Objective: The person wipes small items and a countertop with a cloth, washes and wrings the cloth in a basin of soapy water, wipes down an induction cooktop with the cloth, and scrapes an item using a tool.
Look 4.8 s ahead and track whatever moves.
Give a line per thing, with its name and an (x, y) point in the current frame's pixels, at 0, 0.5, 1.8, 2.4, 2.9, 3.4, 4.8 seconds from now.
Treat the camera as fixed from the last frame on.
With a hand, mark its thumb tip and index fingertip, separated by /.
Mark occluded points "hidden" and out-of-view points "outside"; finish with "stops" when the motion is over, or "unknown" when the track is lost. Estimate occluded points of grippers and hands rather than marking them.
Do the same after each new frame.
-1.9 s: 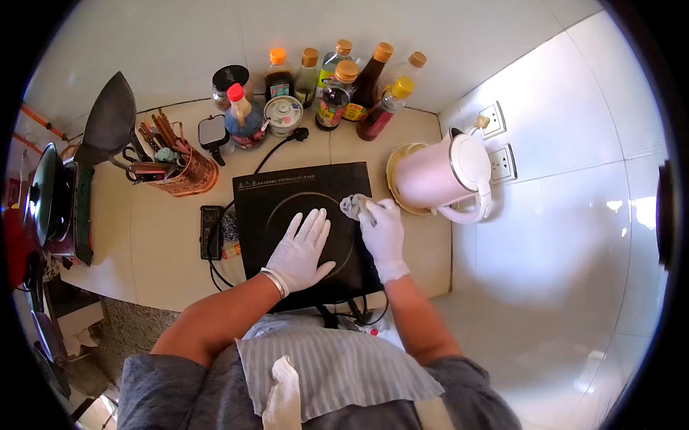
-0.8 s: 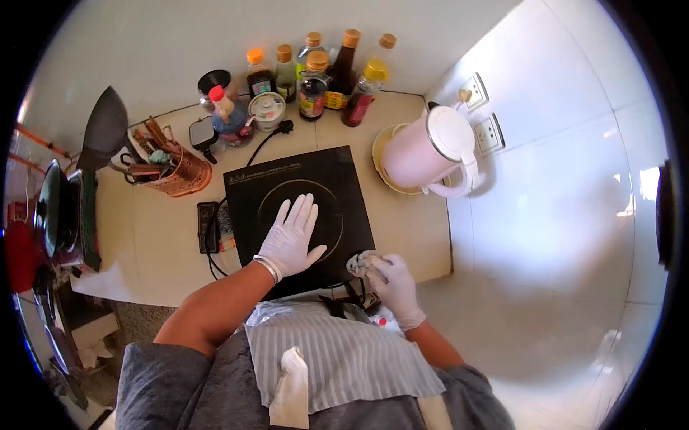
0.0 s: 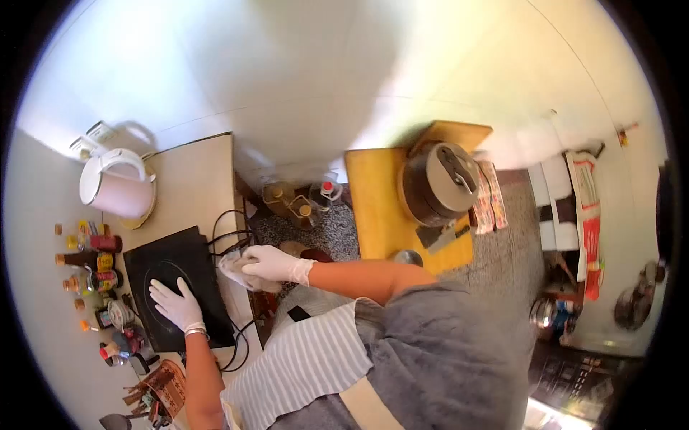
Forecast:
gray cleaning cloth: (239, 269) (184, 180) stops
small black-handled knife: hidden (473, 226) hidden (457, 220) (99, 364) (71, 275) (105, 263)
right hand: (248, 270)/(247, 264) (255, 254)/(250, 230) unknown

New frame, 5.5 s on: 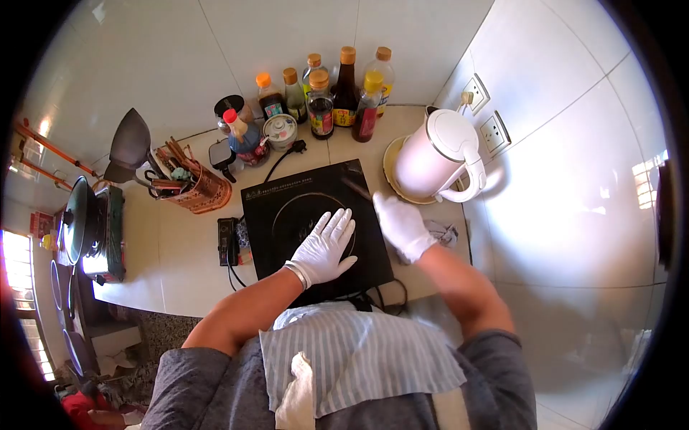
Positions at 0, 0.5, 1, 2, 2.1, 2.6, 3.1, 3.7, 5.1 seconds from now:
small black-handled knife: (363, 193) (370, 185) (364, 177) (359, 188) (358, 197) (364, 168) (369, 183) (381, 177) (400, 160)
right hand: (385, 209)/(383, 199) (390, 200)/(390, 200) (381, 192)/(383, 193) (382, 199)/(384, 199) (382, 203)/(384, 203) (381, 181)/(383, 181) (370, 194)/(376, 202) (372, 186)/(368, 188) (380, 171)/(385, 168)

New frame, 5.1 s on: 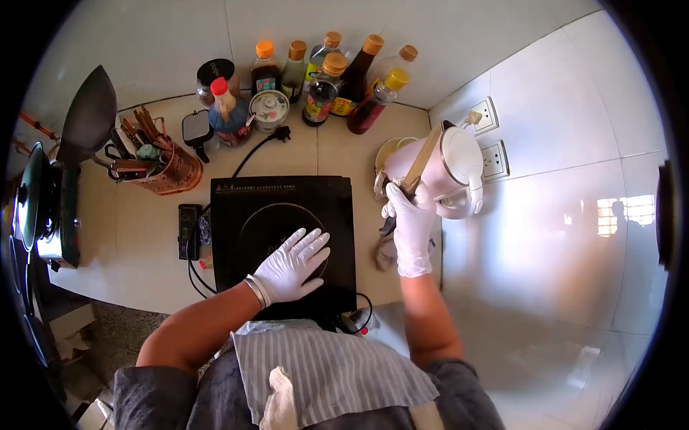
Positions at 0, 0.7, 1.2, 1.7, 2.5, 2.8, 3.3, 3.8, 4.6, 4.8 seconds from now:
small black-handled knife: (413, 177) (387, 215) (388, 214) (401, 209) (380, 191) (375, 167) (367, 180) (364, 186) (355, 209) (353, 213)
dark scrap with brownish tape: (381, 189) (352, 229) (346, 231) (351, 228) (365, 211) (354, 177) (345, 181) stops
left hand: (323, 279)/(326, 248) (339, 222)/(352, 214) (336, 219)/(356, 213) (342, 214)/(352, 216) (338, 231)/(339, 201) (317, 221)/(322, 200) (317, 218)/(326, 203) (320, 214)/(328, 200) (328, 196)/(340, 177) (330, 196)/(342, 178)
right hand: (390, 185)/(395, 182) (361, 235)/(364, 234) (365, 234)/(366, 224) (379, 230)/(384, 204) (369, 217)/(373, 210) (359, 184)/(363, 179) (356, 189)/(357, 182) (356, 189)/(354, 180) (354, 203)/(351, 184) (354, 207)/(352, 187)

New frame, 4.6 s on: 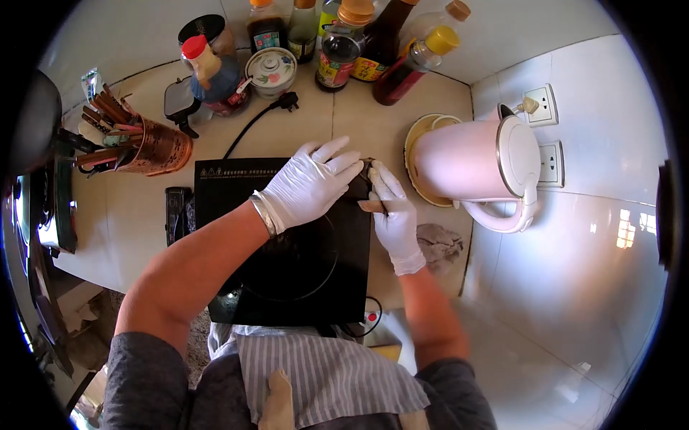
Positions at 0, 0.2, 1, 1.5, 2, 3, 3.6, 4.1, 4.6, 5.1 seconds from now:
small black-handled knife: (374, 205) (371, 210) (419, 188) (408, 171) (404, 164) (410, 164) (391, 146) (369, 142) (379, 142) (394, 147)
dark scrap with brownish tape: (366, 169) (367, 168) (370, 170) (369, 172) (368, 158) (366, 158) (363, 155) (356, 145) (356, 141) (355, 140)
left hand: (340, 187)/(357, 164) (343, 187)/(360, 166) (346, 190)/(365, 167) (356, 178)/(369, 162) (360, 153)/(354, 152) (361, 150)/(358, 153) (360, 149)/(358, 151) (355, 135)/(356, 135) (351, 133)/(353, 135) (349, 130)/(350, 135)
right hand: (374, 196)/(371, 173) (373, 200)/(373, 176) (394, 185)/(393, 175) (377, 175)/(377, 173) (377, 170)/(377, 170) (383, 168)/(382, 170) (384, 163)/(390, 163) (375, 161)/(380, 156) (376, 166)/(386, 163) (375, 167)/(377, 162)

